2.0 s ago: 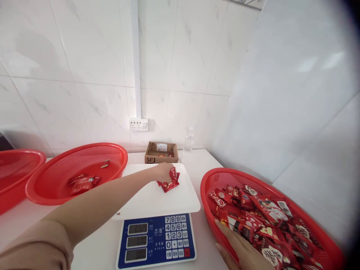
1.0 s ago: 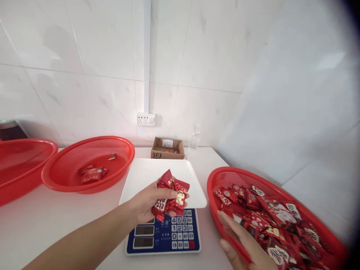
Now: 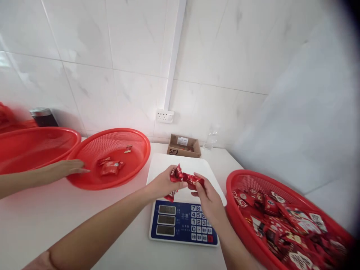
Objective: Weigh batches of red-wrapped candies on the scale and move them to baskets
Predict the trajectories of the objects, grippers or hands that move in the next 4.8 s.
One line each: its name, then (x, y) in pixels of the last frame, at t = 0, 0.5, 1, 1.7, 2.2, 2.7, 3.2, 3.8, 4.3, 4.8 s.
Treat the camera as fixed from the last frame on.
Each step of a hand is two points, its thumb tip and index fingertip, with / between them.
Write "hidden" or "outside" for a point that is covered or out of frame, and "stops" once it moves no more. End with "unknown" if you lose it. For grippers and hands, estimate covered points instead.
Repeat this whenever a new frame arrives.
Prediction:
red candy with white lettering: (170, 195) (172, 188) (172, 188) (173, 184) (168, 173) (125, 168) (133, 166) stops
bunch of red and gold candies: (186, 178) (185, 181) (180, 180) (177, 178) (184, 183) (185, 181) (141, 152) (101, 165) stops
red candy with white emblem: (178, 171) (179, 166) (179, 166) (179, 166) (179, 166) (179, 166) (179, 167) (178, 168) (118, 166) (118, 166)
left hand: (189, 184)/(182, 172) (177, 171)/(176, 163) (163, 173)/(169, 164) (176, 195)/(177, 178) (165, 176)/(169, 172) (125, 177)/(127, 171) (127, 189)/(131, 182) (127, 192)/(131, 182) (125, 190)/(128, 181) (171, 193)/(175, 182)
right hand: (197, 182)/(192, 175) (198, 178)/(197, 169) (170, 193)/(171, 172) (176, 180)/(174, 169) (185, 189)/(182, 176) (188, 181)/(185, 178) (142, 151)/(143, 143) (176, 170)/(172, 170) (164, 144)/(166, 132) (240, 206)/(236, 196)

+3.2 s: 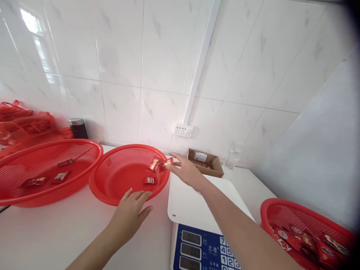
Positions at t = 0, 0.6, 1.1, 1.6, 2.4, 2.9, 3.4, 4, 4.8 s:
bunch of red and gold candies: (161, 164) (123, 174) stops
red candy with white emblem: (202, 186) (202, 187) (141, 178) stops
red and yellow candy packet: hidden hidden hidden hidden (318, 239) (245, 192) (198, 190) (199, 192) (200, 188)
pair of dark red candies: hidden hidden hidden hidden hidden (239, 219) (208, 204) (210, 202) (213, 199)
left hand: (150, 204)/(153, 196) (149, 207)/(153, 197) (148, 206)/(150, 195) (200, 218)/(203, 204) (206, 216)/(206, 202) (206, 210)/(204, 198) (201, 212)/(201, 196) (206, 220)/(205, 204) (195, 206)/(192, 193)
right hand: (170, 165)/(169, 157) (200, 189)/(195, 188) (192, 160)/(192, 148) (285, 249)/(276, 233) (310, 248)/(302, 229) (238, 197)/(238, 180) (210, 186)/(208, 176) (202, 194)/(197, 186) (235, 190)/(236, 174)

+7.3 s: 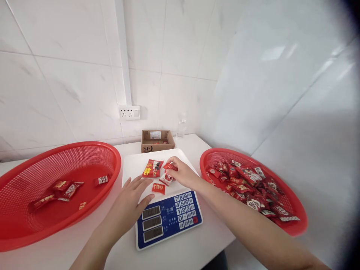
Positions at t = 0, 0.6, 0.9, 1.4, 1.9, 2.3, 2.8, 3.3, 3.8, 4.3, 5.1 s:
small orange-red candy: (159, 188) (159, 188) (159, 188) (159, 188) (159, 188) (159, 188) (159, 188) (159, 188) (150, 175) (153, 177) (153, 177)
red and white candy packet: (166, 178) (170, 180) (166, 186) (165, 188) (165, 188) (165, 188) (165, 188) (164, 184) (163, 179) (163, 176) (167, 180)
small orange-red candy: (170, 167) (177, 171) (176, 171) (176, 172) (176, 179) (142, 188) (132, 182) (132, 181) (131, 182) (132, 181) (210, 189)
left hand: (151, 193)/(154, 182) (163, 205)/(161, 190) (159, 202)/(160, 189) (159, 205)/(160, 191) (157, 197)/(158, 181) (146, 188)/(148, 187) (136, 182)/(135, 178) (136, 183)/(135, 179) (134, 182)/(134, 179) (134, 182)/(133, 178) (155, 203)/(159, 191)
right hand: (166, 170)/(167, 165) (175, 173)/(170, 171) (171, 178)/(163, 177) (180, 175)/(170, 167) (176, 183)/(173, 178) (178, 179)/(174, 172) (186, 181)/(177, 179) (151, 195)/(150, 175) (147, 182)/(144, 170) (160, 181)/(161, 167) (206, 190)/(198, 179)

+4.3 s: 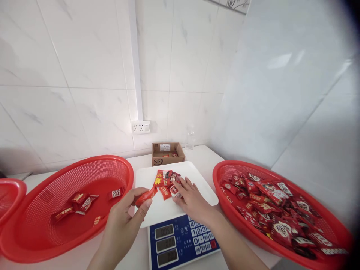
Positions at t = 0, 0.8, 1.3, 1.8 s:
small orange-red candy: (146, 197) (227, 208) (245, 208) (246, 209)
left hand: (149, 197)/(147, 192) (168, 221)/(172, 207) (188, 200)/(185, 180) (187, 193)/(186, 180)
right hand: (172, 197)/(173, 181) (223, 209)/(212, 195) (240, 205)/(230, 194) (240, 206)/(230, 196)

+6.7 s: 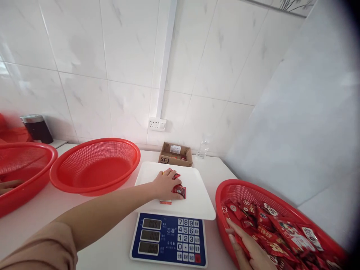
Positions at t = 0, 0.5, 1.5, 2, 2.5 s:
red and yellow candy packet: (174, 177) (167, 160) (105, 167) stops
pair of dark red candies: (179, 191) (169, 164) (116, 172) stops
small orange-red candy: hidden (155, 189) (136, 167) (128, 157) (97, 178)
red and white candy packet: (165, 201) (165, 201) (172, 194) (130, 158) hidden
small orange-red candy: (239, 241) (239, 242) (239, 242) (244, 240) (250, 238)
left hand: (184, 199)/(181, 184) (171, 163)/(169, 160) (174, 203)/(173, 191) (135, 159)/(131, 156) (114, 182)/(117, 179)

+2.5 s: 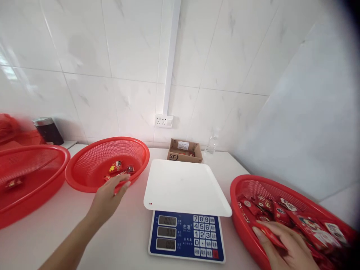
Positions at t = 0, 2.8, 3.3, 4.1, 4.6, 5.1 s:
small orange-red candy: (271, 235) (172, 186) stops
bunch of small red candies: hidden hidden hidden (200, 171) (178, 180) (178, 180)
long dark red candy: hidden hidden hidden hidden (195, 190) (194, 180)
right hand: (257, 229)/(257, 224) (257, 215)/(250, 207) unknown

